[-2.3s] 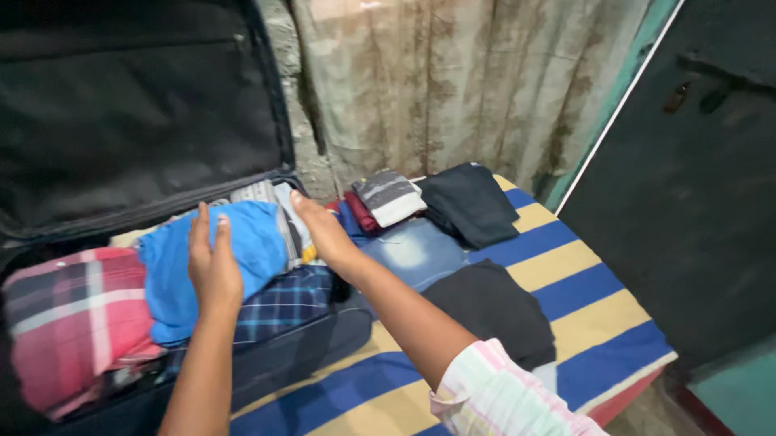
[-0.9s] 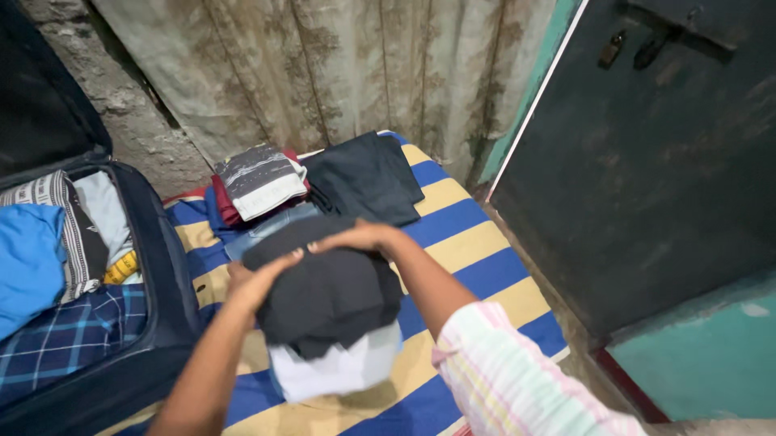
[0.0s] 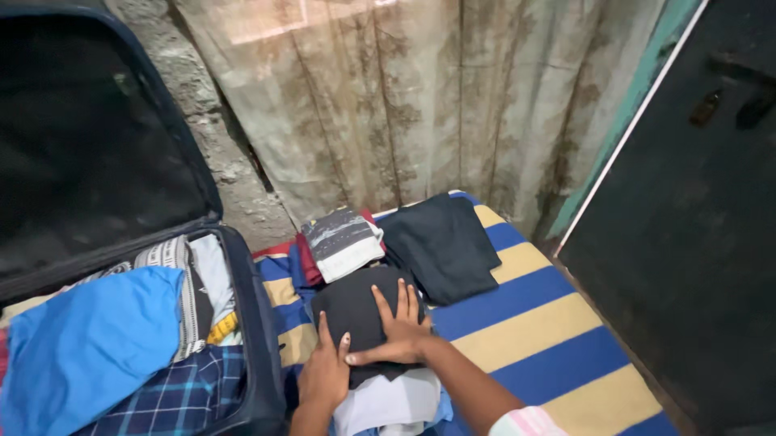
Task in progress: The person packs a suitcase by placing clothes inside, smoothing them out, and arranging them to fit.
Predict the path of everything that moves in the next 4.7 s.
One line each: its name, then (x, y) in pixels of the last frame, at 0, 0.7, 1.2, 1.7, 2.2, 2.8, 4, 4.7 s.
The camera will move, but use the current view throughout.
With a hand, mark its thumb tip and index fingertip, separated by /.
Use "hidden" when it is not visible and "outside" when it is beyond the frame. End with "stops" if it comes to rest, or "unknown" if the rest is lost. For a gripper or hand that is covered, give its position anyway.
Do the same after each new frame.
black T-shirt with white print: (361, 315) (237, 248) outside hidden outside hidden outside outside
left hand: (346, 340)/(318, 316) (291, 242)/(185, 159) outside outside outside outside outside outside
right hand: (356, 365)/(378, 288) (352, 144)/(324, 161) (264, 84)/(245, 128) outside outside outside outside outside

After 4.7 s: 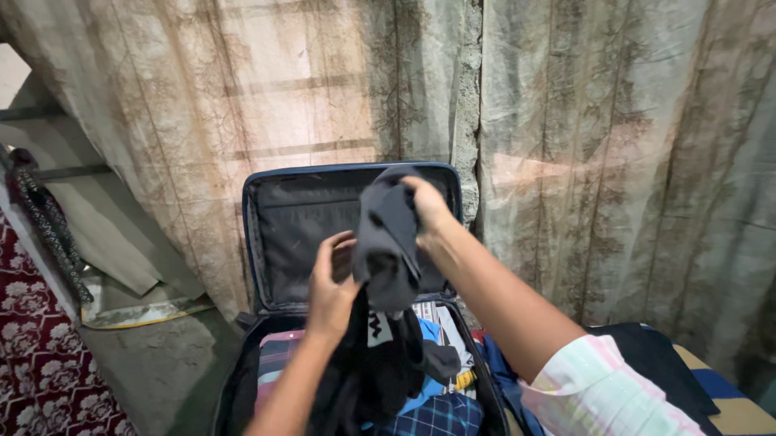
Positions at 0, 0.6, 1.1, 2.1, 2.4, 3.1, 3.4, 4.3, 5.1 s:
black T-shirt with white print: (382, 303) (360, 303) (342, 299) (382, 240) (369, 274) (349, 280) (353, 296) (336, 280) (324, 235)
left hand: (375, 268)/(350, 232) (315, 191)/(321, 192) (310, 238)/(296, 191) (301, 126)/(281, 127) (289, 197)/(260, 183) (255, 175)/(258, 172) (320, 189)/(327, 178) (300, 176)/(312, 153) (314, 148)/(311, 119)
right hand: (400, 178)/(382, 187) (389, 255)/(392, 195) (397, 205)/(383, 204) (432, 96)/(429, 89) (413, 186)/(410, 172) (374, 186)/(404, 175) (330, 221)/(333, 184) (345, 211)/(335, 193) (382, 196)/(372, 192)

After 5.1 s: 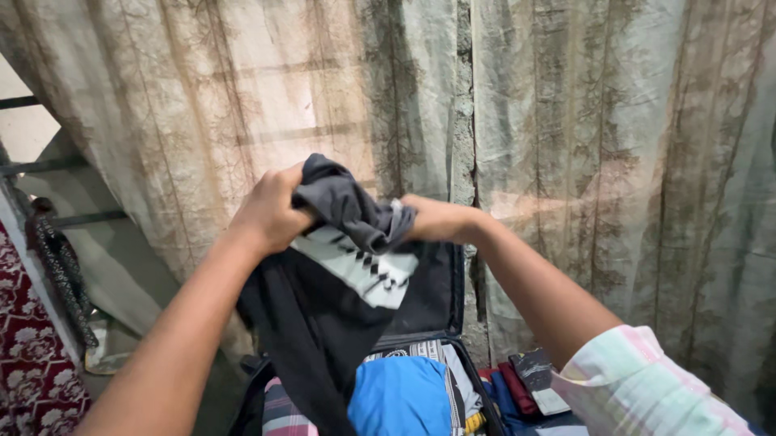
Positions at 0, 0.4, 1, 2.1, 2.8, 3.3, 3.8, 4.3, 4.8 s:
black T-shirt with white print: (327, 279) (345, 289) (336, 322) (362, 312) (359, 326) (353, 310) (347, 257) (361, 389) (372, 413)
left hand: (320, 199)/(318, 173) (308, 207)/(319, 213) (319, 217)/(320, 235) (306, 242)/(297, 275) (287, 229)/(285, 224) (283, 229)/(283, 227) (284, 206)/(285, 201) (305, 343)/(306, 351) (316, 365)/(305, 376)
right hand: (383, 241)/(373, 238) (381, 170)/(378, 177) (354, 281)/(343, 280) (363, 246)/(358, 246) (398, 229)/(408, 231) (398, 211)/(392, 217) (415, 196)/(408, 196) (414, 337)/(408, 342) (414, 349)/(423, 350)

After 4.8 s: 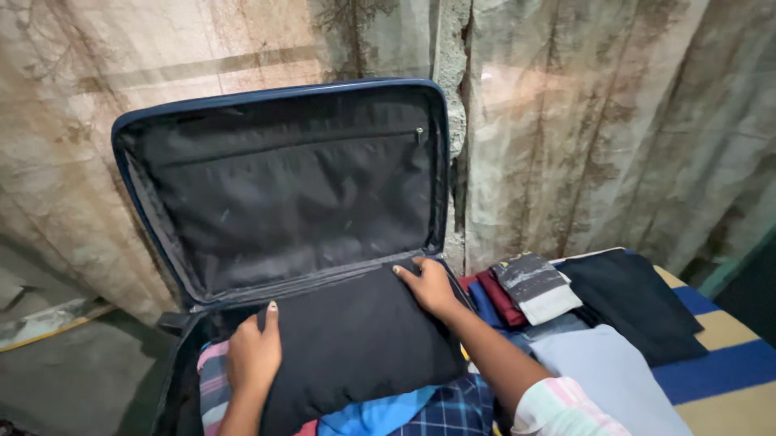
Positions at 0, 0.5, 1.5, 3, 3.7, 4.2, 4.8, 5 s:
black T-shirt with white print: (354, 345) (357, 338) (372, 339) (371, 326) (361, 248) (364, 327) stops
left hand: (272, 304)/(259, 316) (288, 324)/(274, 301) (344, 295)/(337, 268) (328, 275)/(334, 263) (338, 267)/(293, 209) (311, 302)/(320, 300) (318, 308)/(301, 316) (332, 309)/(297, 307)
right hand: (397, 264)/(406, 262) (392, 258)/(397, 253) (342, 391)/(389, 386) (415, 288)/(403, 279) (393, 200)/(390, 174) (395, 265)/(395, 264) (394, 290)/(412, 284) (389, 290)/(408, 282)

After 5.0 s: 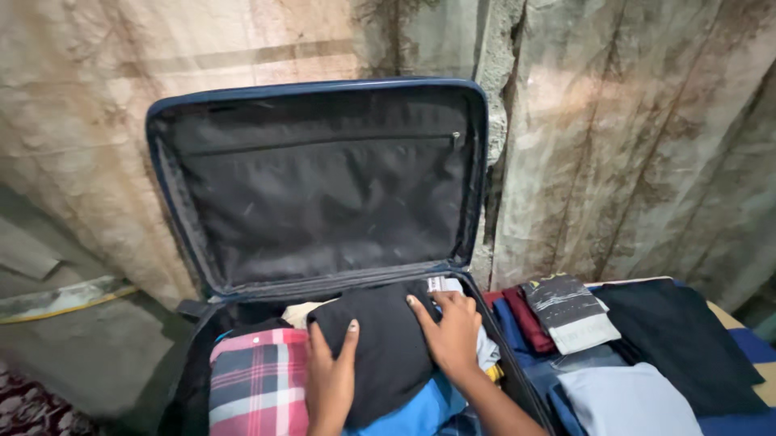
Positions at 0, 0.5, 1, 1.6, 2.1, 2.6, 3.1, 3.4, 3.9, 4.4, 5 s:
black T-shirt with white print: (382, 345) (313, 298) (304, 360) (304, 349) (298, 338) stops
left hand: (350, 318)/(315, 311) (250, 263)/(237, 258) (291, 338)/(282, 310) (276, 320)/(269, 305) (304, 336)/(289, 307) (300, 337)/(274, 308) (300, 338)/(266, 310) (343, 361)/(322, 324) (344, 354)/(323, 320) (293, 333)/(313, 305) (462, 331)/(456, 308)
right hand: (411, 304)/(431, 297) (351, 260)/(371, 250) (298, 349)/(307, 316) (311, 321)/(321, 295) (316, 332)/(331, 306) (319, 334)/(338, 302) (348, 354)/(364, 309) (362, 370)/(374, 320) (364, 363)/(363, 322) (431, 310)/(408, 299) (511, 328)/(498, 310)

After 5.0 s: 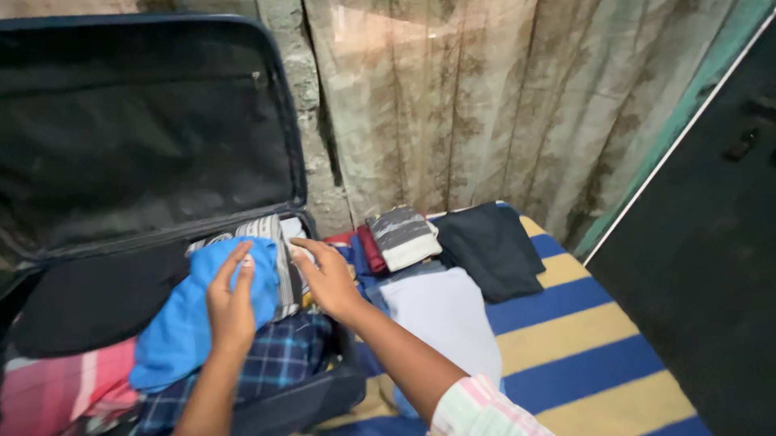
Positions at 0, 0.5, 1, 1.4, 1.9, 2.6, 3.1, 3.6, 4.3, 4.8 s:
light gray garment: (443, 321) (443, 321) (460, 321) (464, 314) (448, 300) (389, 247) (248, 212) (162, 292) (177, 301) (86, 322)
medium blue garment: (405, 400) hidden hidden hidden (487, 331) (428, 311) (400, 319) stops
left hand: (250, 263)/(250, 245) (408, 266)/(395, 257) (430, 297)/(416, 298) (422, 273)/(416, 277) (386, 234)/(379, 245) (352, 209)/(339, 209) (119, 142)/(218, 150) outside (83, 192)/(65, 182) (14, 224)/outside
right hand: (295, 254)/(293, 242) (424, 263)/(429, 249) (441, 296)/(446, 292) (447, 306)/(445, 269) (426, 252)/(421, 237) (364, 176)/(386, 135) (273, 202)/(264, 162) (197, 177)/(190, 179) (147, 114)/(120, 119) (159, 114)/(202, 118)

